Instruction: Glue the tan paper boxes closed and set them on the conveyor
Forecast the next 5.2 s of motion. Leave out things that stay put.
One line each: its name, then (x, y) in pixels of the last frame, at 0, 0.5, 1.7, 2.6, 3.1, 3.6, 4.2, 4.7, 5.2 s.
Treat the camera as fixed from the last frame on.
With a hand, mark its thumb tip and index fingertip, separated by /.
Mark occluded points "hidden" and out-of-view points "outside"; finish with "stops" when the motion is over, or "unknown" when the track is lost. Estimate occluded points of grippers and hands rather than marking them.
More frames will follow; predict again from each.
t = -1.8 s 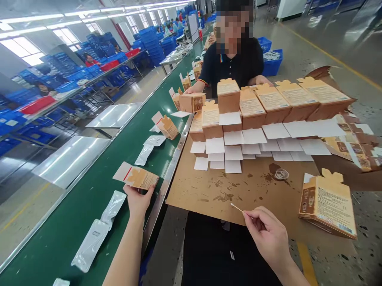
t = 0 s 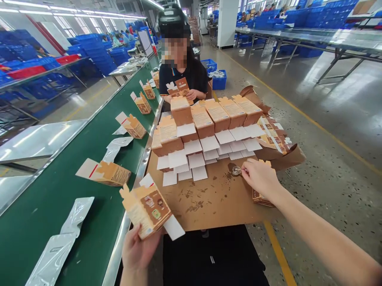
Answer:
cotton swab: (240, 169) (199, 208) (210, 215) (234, 199) (237, 183) (240, 171) (203, 210) (199, 210) (211, 218)
tan paper box: (148, 208) (158, 201) (159, 209) (135, 129) stops
tan paper box: hidden hidden hidden (153, 134) (151, 131) (112, 192) (165, 199) (169, 203) (164, 206)
left hand: (136, 216)/(144, 200) (169, 207)/(158, 200) (170, 213)/(149, 213) (127, 159)/(125, 157) (151, 132)/(145, 132) (136, 199)/(128, 184) (174, 204)/(167, 197) (182, 211)/(169, 202) (174, 210)/(154, 207)
right hand: (241, 167)/(243, 176) (207, 208)/(205, 217) (217, 215)/(218, 227) (241, 206)/(244, 212) unknown

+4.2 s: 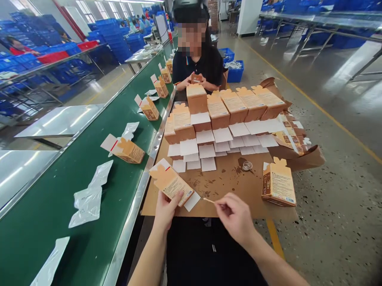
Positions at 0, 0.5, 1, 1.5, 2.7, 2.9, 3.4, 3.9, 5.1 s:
cotton swab: (209, 200) (205, 200) (217, 209) (214, 207) (255, 165) (249, 166) (208, 203) (219, 202) (236, 202)
tan paper box: (173, 185) (177, 189) (172, 191) (102, 199) (147, 113) stops
tan paper box: hidden (164, 117) (164, 117) (164, 117) (129, 137) (165, 182) (179, 185) hidden (103, 198)
left hand: (181, 191)/(175, 185) (188, 198)/(176, 189) (181, 197)/(162, 192) (126, 198)/(99, 201) (142, 146)/(141, 139) (166, 191)/(162, 179) (190, 195)/(179, 186) unknown
right hand: (218, 202)/(216, 209) (213, 203)/(210, 212) (225, 210)/(225, 222) (220, 209)/(221, 219) (262, 168)/(260, 175) (254, 165)/(253, 172) (220, 201)/(217, 209) (227, 204)/(224, 213) (242, 207)/(243, 215)

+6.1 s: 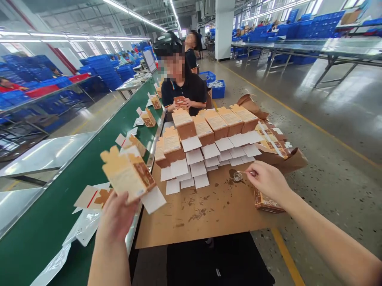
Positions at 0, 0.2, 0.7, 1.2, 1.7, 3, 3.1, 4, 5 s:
cotton swab: (242, 172) (242, 176) (205, 224) (211, 219) (221, 225) (249, 190) (244, 176) (201, 229) (216, 230)
tan paper box: (158, 186) (159, 210) (169, 207) (163, 212) (156, 219) (141, 134) stops
tan paper box: hidden hidden (157, 142) (157, 142) (157, 142) (150, 141) (116, 148) (168, 209) (180, 221)
right hand: (250, 173)/(251, 180) (245, 175)/(245, 181) (216, 221)/(214, 231) (220, 222)/(218, 232) (229, 227)/(230, 239) (257, 194)/(255, 200) (254, 178)/(253, 186) (208, 228)/(207, 239) (224, 230)/(225, 244)

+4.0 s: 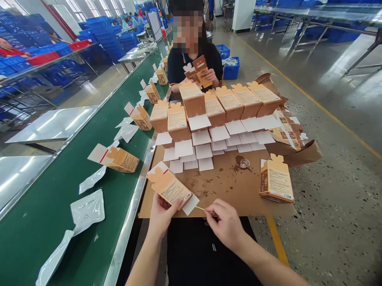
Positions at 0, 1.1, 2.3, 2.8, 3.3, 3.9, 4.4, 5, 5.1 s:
cotton swab: (201, 208) (215, 211) (234, 200) (240, 201) (249, 182) (259, 167) (247, 163) (247, 204) (228, 212)
tan paper box: (170, 188) (182, 199) (127, 140) stops
tan paper box: (159, 116) (159, 116) (159, 116) (137, 110) (107, 102) (137, 199) (142, 210) (150, 224) (140, 227)
left hand: (181, 196)/(169, 189) (187, 205)/(174, 199) (116, 172)/(110, 173) unknown
right hand: (208, 208)/(206, 217) (223, 211)/(224, 224) (243, 205)/(243, 214) (248, 208)/(247, 215) (259, 186)/(257, 193) (268, 168)/(270, 176) (252, 161)/(251, 167) (257, 209)/(254, 216) (236, 215)/(234, 223)

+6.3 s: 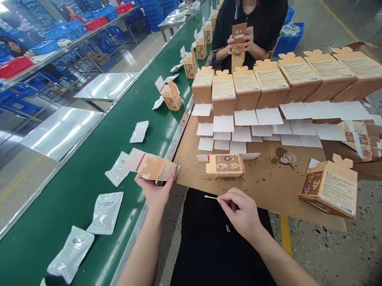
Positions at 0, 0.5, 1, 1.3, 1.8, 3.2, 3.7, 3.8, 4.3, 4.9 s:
cotton swab: (211, 197) (215, 196) (216, 198) (219, 197) (254, 198) hidden (283, 154) (278, 153) (283, 154) (250, 173)
tan paper box: (155, 168) (172, 165) (164, 160) (141, 150) (161, 111) stops
tan paper box: (226, 164) (226, 164) (226, 164) (226, 164) (228, 165) (191, 171) (184, 161) (183, 161) (188, 162) (195, 159)
left hand: (174, 172)/(147, 171) (186, 175)/(164, 166) (176, 169)/(150, 162) (155, 157)/(131, 151) (218, 180)/(228, 158) unknown
right hand: (219, 197)/(217, 205) (223, 196)/(221, 204) (224, 198)/(222, 207) (229, 198)/(225, 207) (266, 202)/(261, 209) (200, 177)/(205, 179) (293, 152)/(286, 159) (290, 153)/(284, 161) (291, 155)/(286, 163) (261, 173)/(254, 178)

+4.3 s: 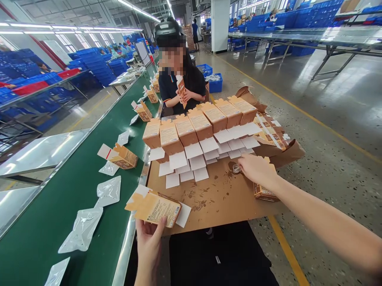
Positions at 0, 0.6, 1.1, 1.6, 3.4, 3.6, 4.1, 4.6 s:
cotton swab: (237, 165) (217, 192) (202, 205) (218, 208) (235, 196) (243, 174) (240, 168) (200, 221)
tan paper box: (156, 208) (163, 202) (166, 203) (181, 208) (89, 197) stops
tan paper box: (152, 133) (152, 133) (152, 133) (152, 133) (149, 134) (117, 148) (168, 203) (170, 200)
left hand: (162, 214)/(147, 202) (170, 207)/(156, 204) (177, 211)/(156, 209) (192, 217)/(169, 215) (152, 132)/(147, 136) (121, 158)/(124, 153) (178, 209)/(168, 203) (183, 209)/(168, 202)
right hand: (242, 164)/(242, 171) (224, 189)/(222, 195) (210, 203)/(207, 212) (224, 206)/(222, 214) (245, 197)/(244, 204) (250, 174)/(249, 180) (243, 166)/(244, 173) (203, 217)/(202, 228)

